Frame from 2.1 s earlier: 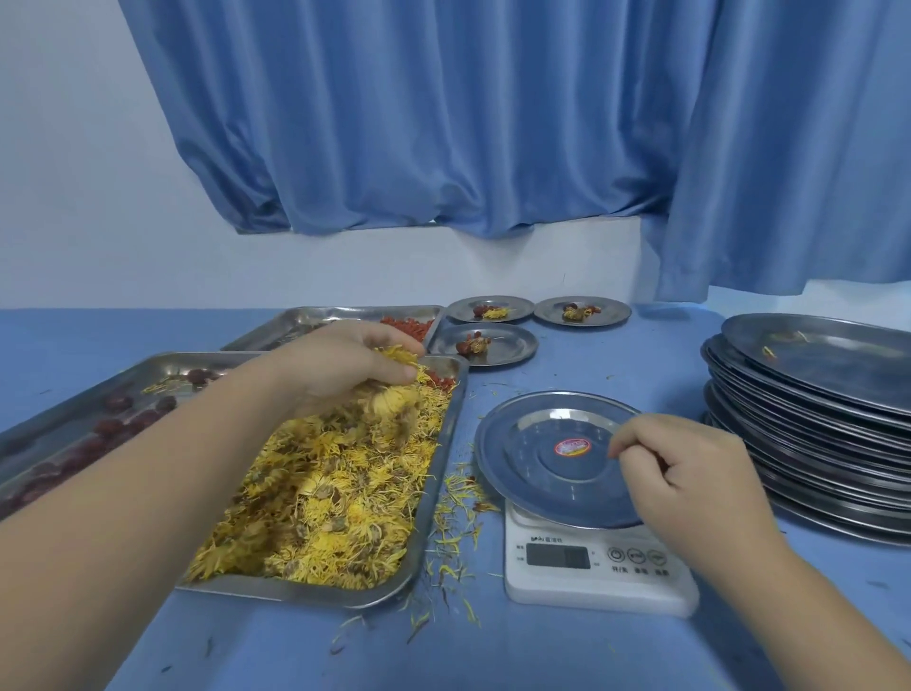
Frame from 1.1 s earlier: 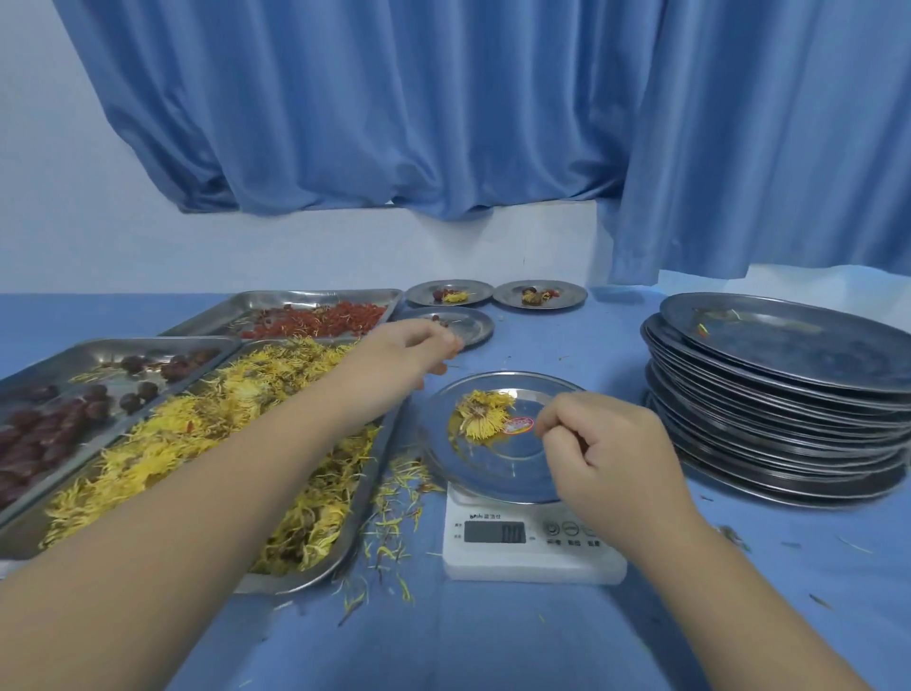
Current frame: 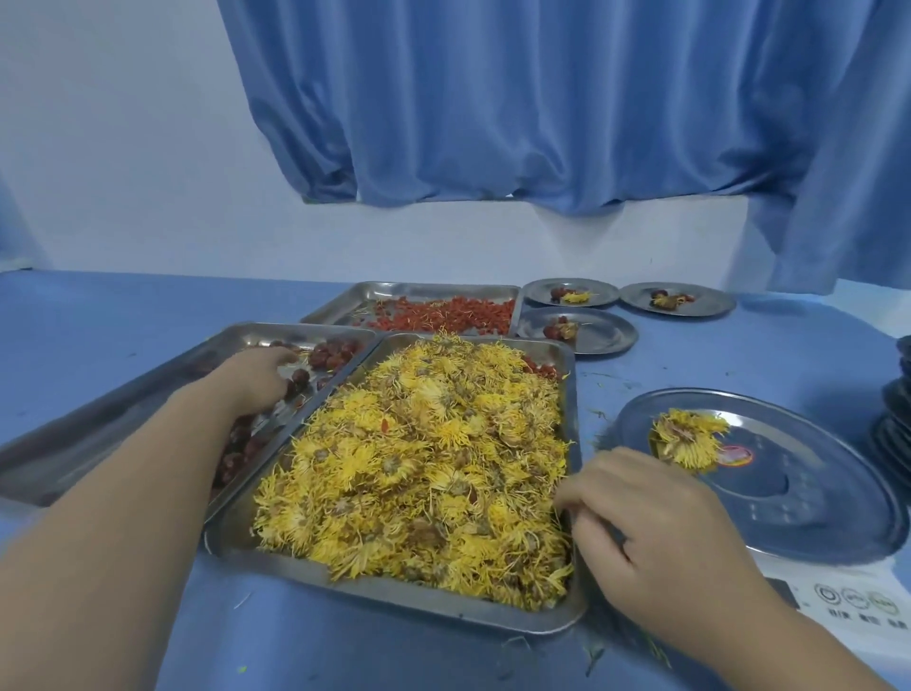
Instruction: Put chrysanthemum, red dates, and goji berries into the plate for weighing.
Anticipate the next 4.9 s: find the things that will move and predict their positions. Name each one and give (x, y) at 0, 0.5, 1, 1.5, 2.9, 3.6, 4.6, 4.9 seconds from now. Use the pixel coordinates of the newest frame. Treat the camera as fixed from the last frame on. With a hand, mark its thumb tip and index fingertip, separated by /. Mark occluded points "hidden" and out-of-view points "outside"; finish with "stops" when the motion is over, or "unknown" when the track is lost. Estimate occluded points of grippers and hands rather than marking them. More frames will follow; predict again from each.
dark red date: hidden (302, 383) (412, 349) (679, 459) hidden (669, 476) stops
left hand: (272, 379)/(296, 356) (297, 389)/(297, 383) (417, 358)/(430, 341) (697, 470)/(712, 442) (485, 336)/(487, 340) (473, 334)/(476, 341) (474, 309)/(488, 307) (502, 302)/(509, 295)
right hand: (584, 503)/(562, 518) (592, 500)/(569, 518) (720, 426)/(691, 430) (812, 412)/(798, 400) (678, 320)/(670, 326) (677, 318)/(679, 335) (687, 318)/(682, 335) (697, 310)/(692, 328)

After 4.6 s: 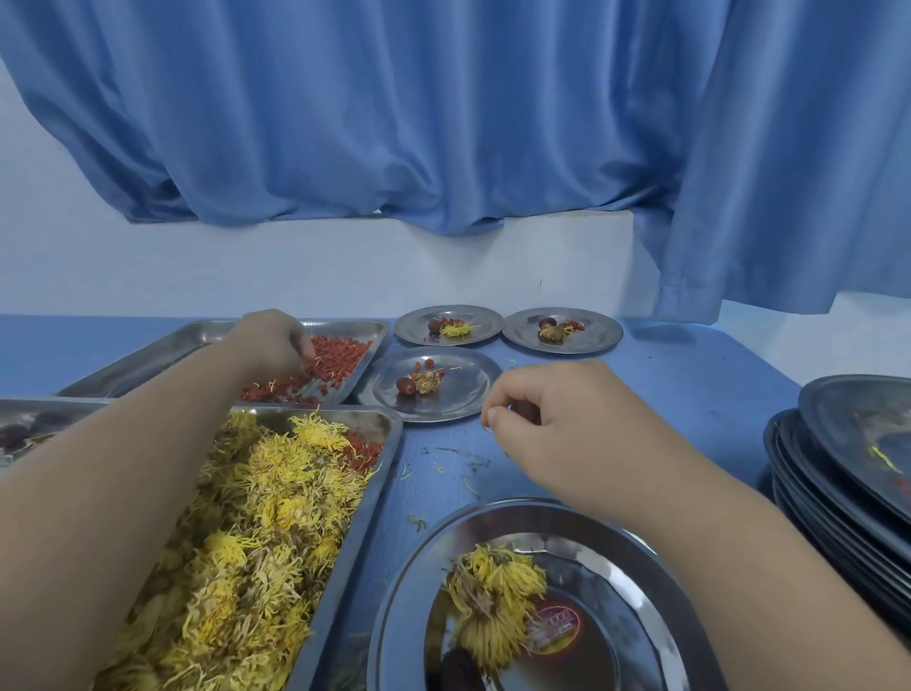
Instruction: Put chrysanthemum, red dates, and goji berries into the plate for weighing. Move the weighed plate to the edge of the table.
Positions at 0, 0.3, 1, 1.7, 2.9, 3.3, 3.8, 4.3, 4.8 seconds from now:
small steel plate with red sticker: (548, 620) (548, 620) (548, 620) (548, 620) (540, 512) (559, 391) (582, 400) (561, 403) (568, 458)
yellow dried chrysanthemum clump: (494, 601) (494, 601) (494, 601) (494, 601) (477, 471) (536, 372) (569, 389) (553, 389) (562, 442)
dark red date: (460, 670) (460, 670) (460, 670) (460, 670) (447, 521) (499, 387) (536, 399) (517, 397) (513, 452)
pinch of red goji berries: hidden (320, 350) (600, 591) outside (565, 533) (578, 403) (599, 410) (572, 410) (590, 469)
left hand: (291, 366)/(308, 364) (317, 360)/(324, 351) (594, 577)/(643, 591) (435, 552)/(465, 515) (243, 516)/(299, 488) (195, 507)/(290, 471) (163, 516)/(303, 455) (197, 515)/(319, 461) (273, 563)/(381, 532)
right hand: (495, 407)/(488, 433) (504, 397)/(496, 425) (749, 629)/(738, 678) (756, 674)/outside (693, 607)/(700, 606) (619, 438)/(618, 413) (619, 426)/(635, 409) (584, 422)/(588, 412) (900, 384)/(870, 353)

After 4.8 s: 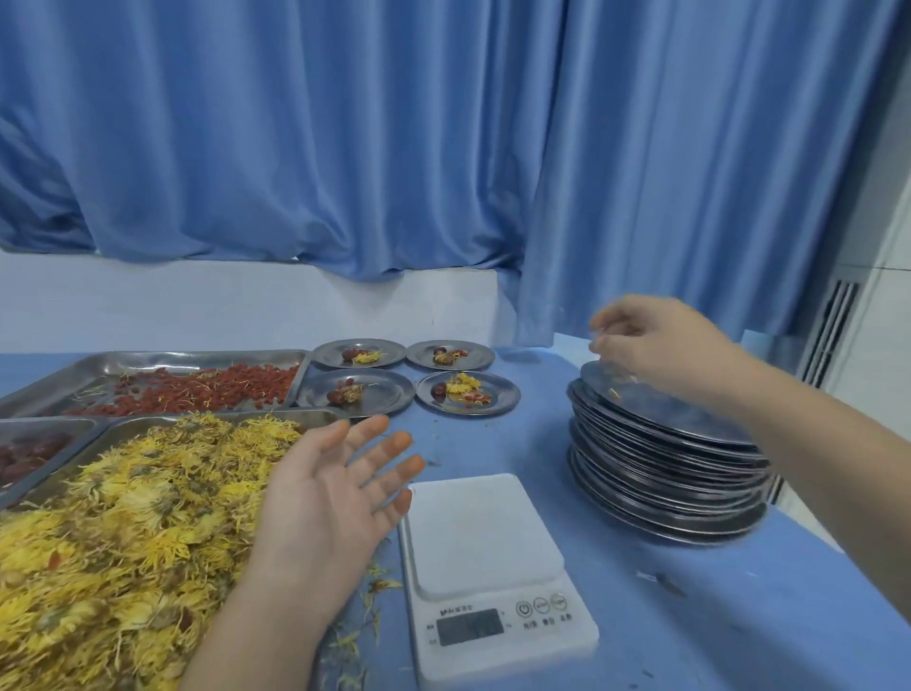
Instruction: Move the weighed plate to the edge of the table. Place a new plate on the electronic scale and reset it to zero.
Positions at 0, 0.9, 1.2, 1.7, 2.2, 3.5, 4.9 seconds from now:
plain steel plate: (662, 400) (645, 389) (658, 380) (663, 383) (630, 359) (471, 436) hidden
left hand: (353, 421)/(392, 419) (367, 425)/(403, 428) (367, 425)/(403, 426) (368, 428)/(401, 429) (385, 432)/(404, 430) (471, 500)/(466, 497) unknown
right hand: (593, 340)/(584, 329) (667, 418)/(646, 405) (693, 400)/(683, 399) (711, 398)/(709, 397) (697, 399)/(705, 414) (555, 494)/(568, 517) unknown

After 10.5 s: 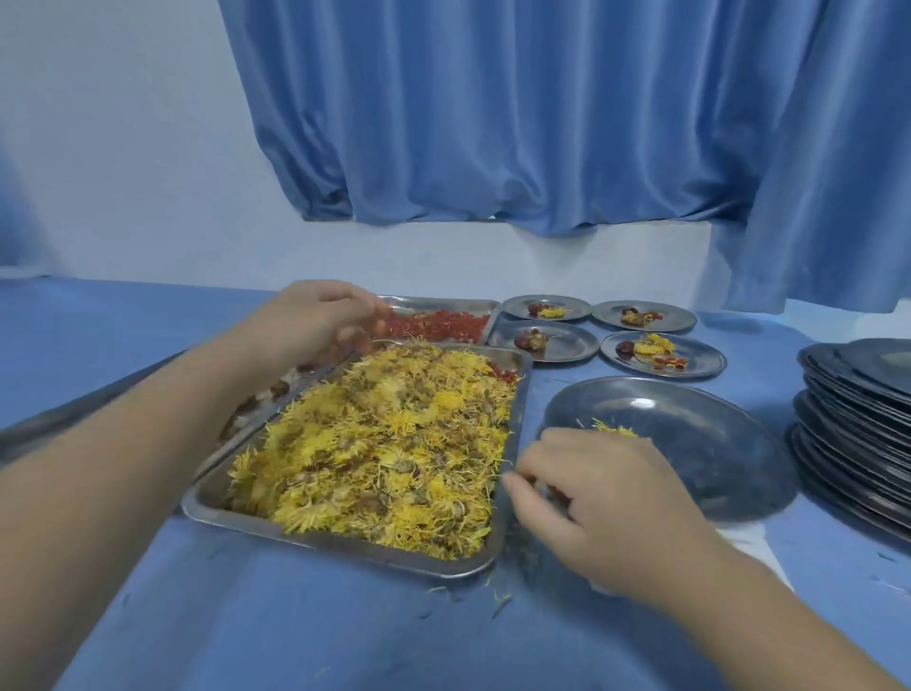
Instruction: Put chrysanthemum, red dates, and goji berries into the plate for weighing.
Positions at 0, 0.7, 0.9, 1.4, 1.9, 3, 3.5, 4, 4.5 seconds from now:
dark red date: (282, 386) (282, 386) (282, 386) (318, 344) (576, 412) (605, 455) stops
left hand: (375, 304)/(391, 320) (250, 378)/(294, 363) (265, 393)/(292, 389) (323, 352)/(335, 336) (582, 422)/(606, 402) (438, 297)/(440, 298) (428, 340)/(426, 345) (426, 340)/(431, 350) (439, 304)/(443, 309)
right hand: (512, 470)/(559, 507) (491, 468)/(491, 483) (496, 464)/(496, 481) (546, 431)/(535, 451) (737, 365)/(713, 361) (612, 325)/(618, 344) (613, 338)/(628, 359) stops

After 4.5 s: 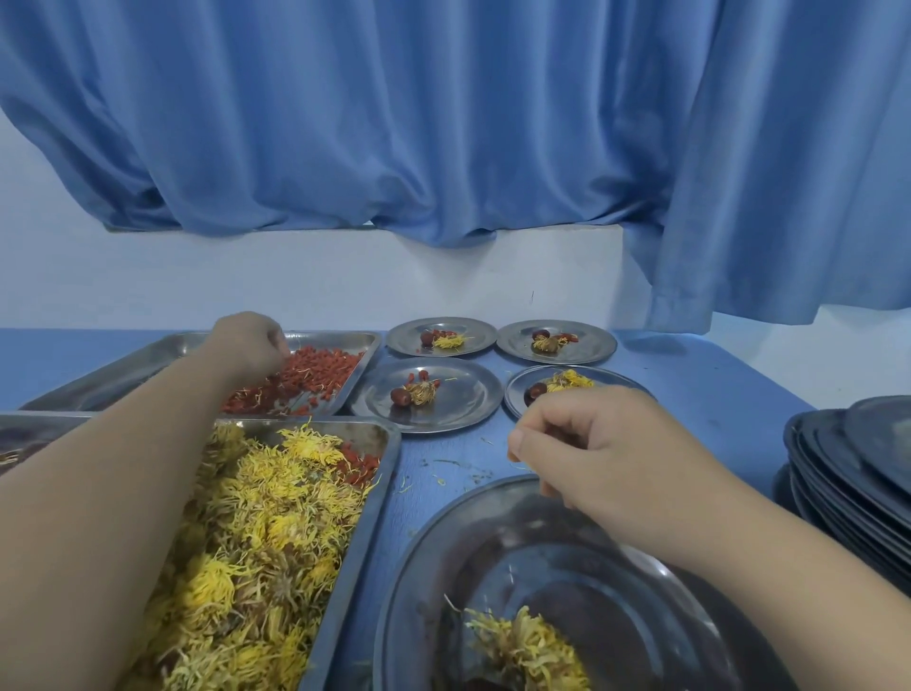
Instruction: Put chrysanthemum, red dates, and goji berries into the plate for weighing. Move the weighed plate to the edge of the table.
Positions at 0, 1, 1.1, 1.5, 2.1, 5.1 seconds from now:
pinch of red goji berries: hidden hidden (582, 514) (643, 670) (637, 679) hidden
left hand: (271, 353)/(277, 360) (512, 477)/(537, 475) (557, 517)/(596, 520) (568, 544)/(619, 530) (429, 555)/(471, 541) unknown
right hand: (509, 434)/(536, 470) (755, 467)/(761, 535) (855, 575)/(860, 650) outside outside unknown

